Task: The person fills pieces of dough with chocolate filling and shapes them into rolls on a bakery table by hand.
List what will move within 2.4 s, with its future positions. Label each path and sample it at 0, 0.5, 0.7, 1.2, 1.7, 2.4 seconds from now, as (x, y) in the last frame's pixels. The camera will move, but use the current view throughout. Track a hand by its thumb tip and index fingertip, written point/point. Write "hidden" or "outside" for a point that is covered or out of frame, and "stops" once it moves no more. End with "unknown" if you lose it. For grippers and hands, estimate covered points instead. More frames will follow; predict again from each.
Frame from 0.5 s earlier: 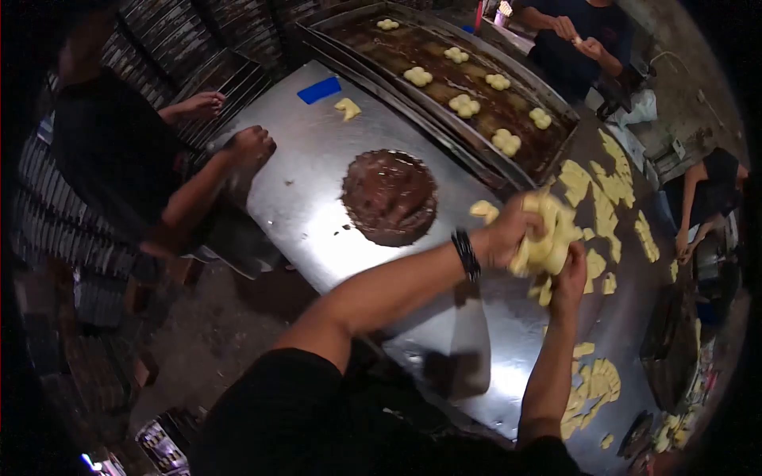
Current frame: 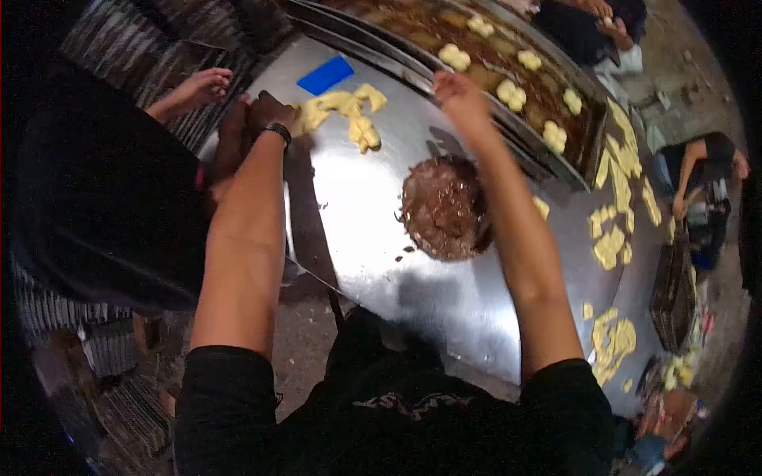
small bunch of yellow dough pieces: (601, 327) (601, 327) (601, 327) (604, 327) (602, 341) (563, 268)
left hand: (282, 107)/(271, 104) (579, 170)/(572, 164) (604, 297)/(606, 287) (599, 323)/(602, 317) (596, 337)/(595, 331) (524, 293)/(524, 280)
right hand: (429, 92)/(432, 83) (611, 330)/(611, 327) (619, 352)/(617, 347) (614, 327)/(615, 318) (602, 348)/(606, 331) (612, 278)/(617, 274)

